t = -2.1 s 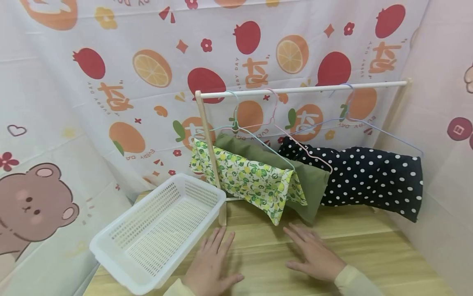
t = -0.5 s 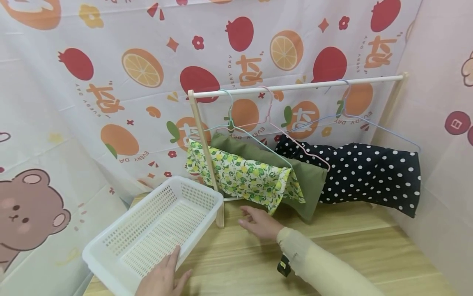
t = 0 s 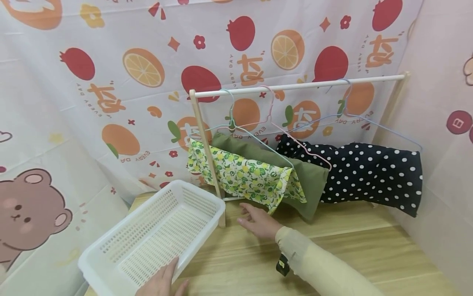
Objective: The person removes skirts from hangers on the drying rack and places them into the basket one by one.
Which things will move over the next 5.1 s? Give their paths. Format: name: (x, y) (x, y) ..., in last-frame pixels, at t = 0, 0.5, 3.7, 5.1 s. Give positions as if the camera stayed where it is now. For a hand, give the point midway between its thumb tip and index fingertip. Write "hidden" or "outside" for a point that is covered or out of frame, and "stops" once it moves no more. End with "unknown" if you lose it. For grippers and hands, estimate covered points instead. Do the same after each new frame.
white plastic basket: (155, 238) (167, 242) (215, 252) (256, 246)
left hand: (171, 273) (168, 283) outside outside
right hand: (226, 212) (225, 211) (260, 237) (299, 234)

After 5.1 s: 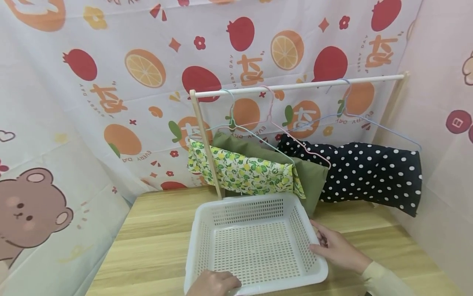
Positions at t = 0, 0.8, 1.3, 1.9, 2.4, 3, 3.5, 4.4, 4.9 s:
left hand: outside (207, 269) (187, 252) stops
right hand: (298, 233) (305, 228) (302, 224) (300, 213) (297, 198) (286, 180) (267, 163) (243, 146) (235, 138)

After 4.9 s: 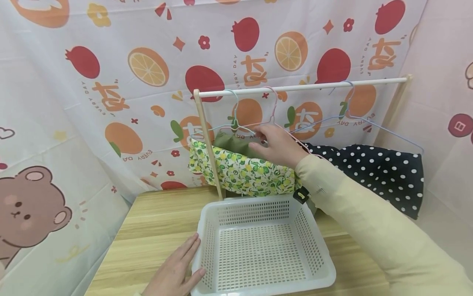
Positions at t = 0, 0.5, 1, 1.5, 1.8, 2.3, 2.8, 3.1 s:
right hand: (238, 138) (232, 129) (228, 122) (222, 124) (220, 127) (222, 126) (225, 123) unknown

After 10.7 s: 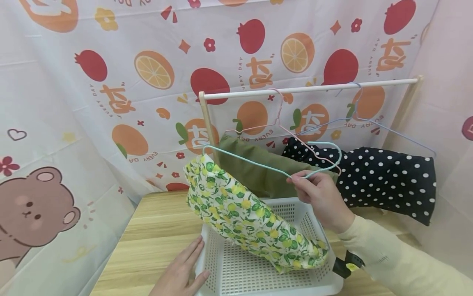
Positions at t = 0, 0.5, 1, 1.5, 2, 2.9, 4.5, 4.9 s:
lemon print skirt: (250, 222) (259, 218) (246, 230) (256, 230) (260, 229) (263, 229) (265, 238) (266, 238)
mint green wire hanger: (292, 178) (296, 184) (299, 188) (303, 188) (304, 188) (297, 187) hidden (290, 192)
left hand: (194, 258) (195, 258) (195, 257) (193, 253) (189, 227) (205, 177) (212, 184) (216, 194)
right hand: (278, 180) (285, 186) (289, 191) (293, 193) (294, 193) (286, 191) unknown

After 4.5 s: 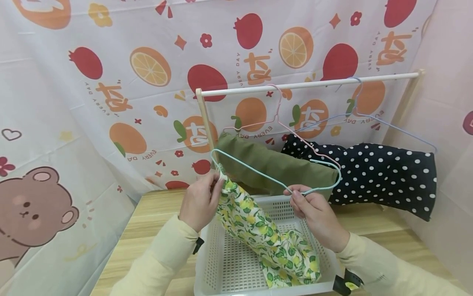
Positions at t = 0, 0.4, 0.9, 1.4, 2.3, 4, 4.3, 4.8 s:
mint green wire hanger: hidden (289, 190) (292, 189) (294, 187) (301, 182) hidden (287, 192) (285, 193)
left hand: (211, 183) (215, 192) (224, 205) (222, 214) (220, 239) (231, 213) (239, 215) (232, 218)

